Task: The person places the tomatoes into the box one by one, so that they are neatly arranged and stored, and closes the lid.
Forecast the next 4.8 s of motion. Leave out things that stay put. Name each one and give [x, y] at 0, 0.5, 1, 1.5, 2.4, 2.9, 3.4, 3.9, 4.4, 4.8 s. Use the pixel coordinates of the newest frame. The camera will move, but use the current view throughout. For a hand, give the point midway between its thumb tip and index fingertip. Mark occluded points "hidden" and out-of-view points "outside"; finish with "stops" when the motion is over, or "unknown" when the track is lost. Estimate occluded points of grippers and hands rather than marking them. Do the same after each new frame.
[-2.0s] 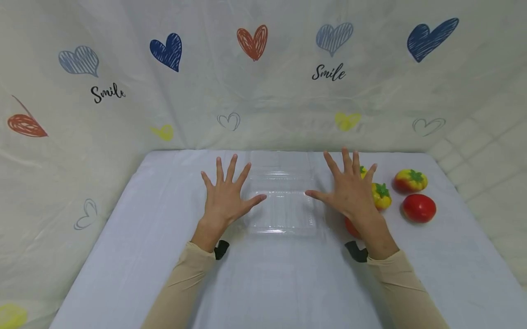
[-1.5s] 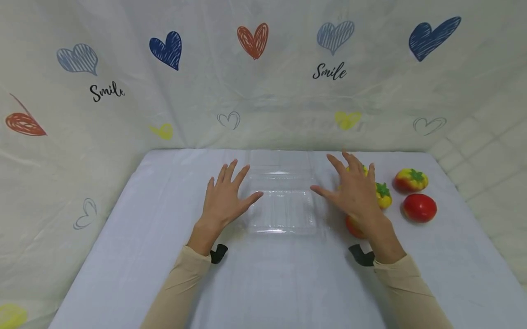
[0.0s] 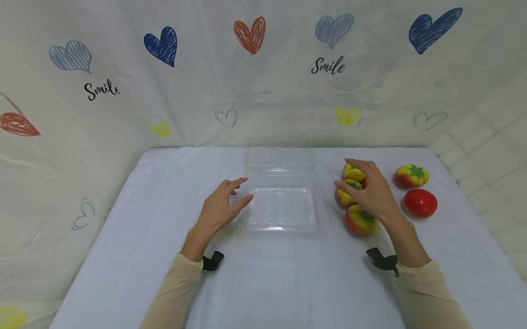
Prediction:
red and yellow tomato: [348, 193] [348, 193] [348, 193] [346, 194] [346, 191] [344, 181] [342, 180] [335, 177] [328, 177] [321, 177]
right hand: [348, 172] [354, 176] [353, 183] [348, 188] [348, 188] [346, 179] [345, 178] [337, 175] [331, 170] [323, 173]

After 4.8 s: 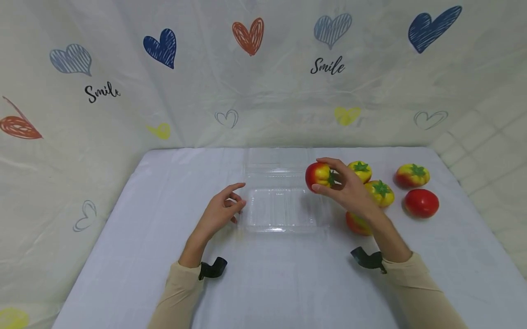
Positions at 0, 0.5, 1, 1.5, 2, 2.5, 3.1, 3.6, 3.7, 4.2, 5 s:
red and yellow tomato: [320, 177] [313, 177] [306, 178] [296, 185] [291, 185] [286, 184] [276, 185] [271, 187] [269, 187] [264, 189] [258, 192]
right hand: [322, 173] [315, 174] [310, 174] [302, 180] [295, 180] [289, 182] [280, 183] [276, 185] [274, 185] [269, 188] [265, 192]

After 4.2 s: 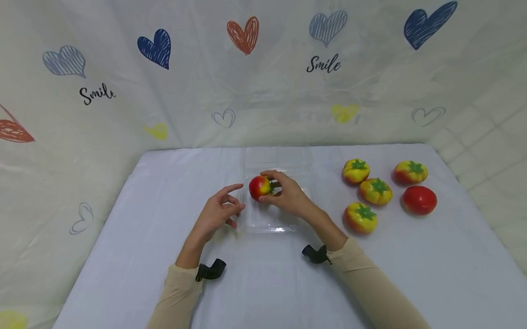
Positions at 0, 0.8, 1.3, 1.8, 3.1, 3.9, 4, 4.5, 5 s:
right hand: [267, 187] [262, 191] [262, 191] [262, 189] [264, 188] [283, 178] [286, 176] [299, 168] [314, 163]

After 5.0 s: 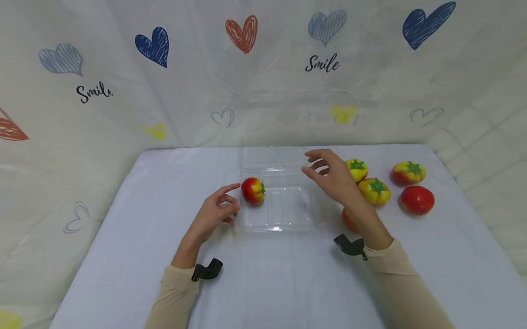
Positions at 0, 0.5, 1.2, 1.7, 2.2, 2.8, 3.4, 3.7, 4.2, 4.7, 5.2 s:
right hand: [312, 162] [322, 159] [335, 159] [339, 160] [345, 162] [350, 163] [357, 164] [358, 165] stops

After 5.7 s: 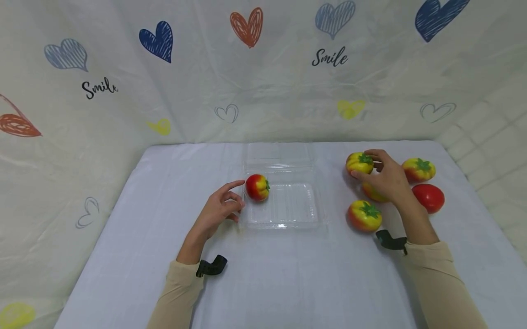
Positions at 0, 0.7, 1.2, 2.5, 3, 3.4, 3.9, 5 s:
red and yellow tomato: [360, 165] [355, 160] [350, 159] [332, 167] [323, 169] [314, 172] [310, 176] [291, 186]
right hand: [367, 162] [362, 157] [354, 155] [334, 164] [328, 163] [320, 167] [313, 172] [296, 184]

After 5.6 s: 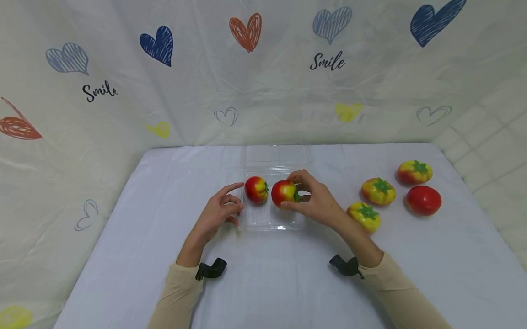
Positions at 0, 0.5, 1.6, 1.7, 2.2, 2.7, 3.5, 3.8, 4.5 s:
red and yellow tomato: [285, 195] [281, 199] [274, 205] [274, 205] [273, 204] [270, 206] [264, 210] stops
right hand: [292, 193] [288, 198] [279, 205] [279, 206] [278, 204] [275, 205] [271, 208] stops

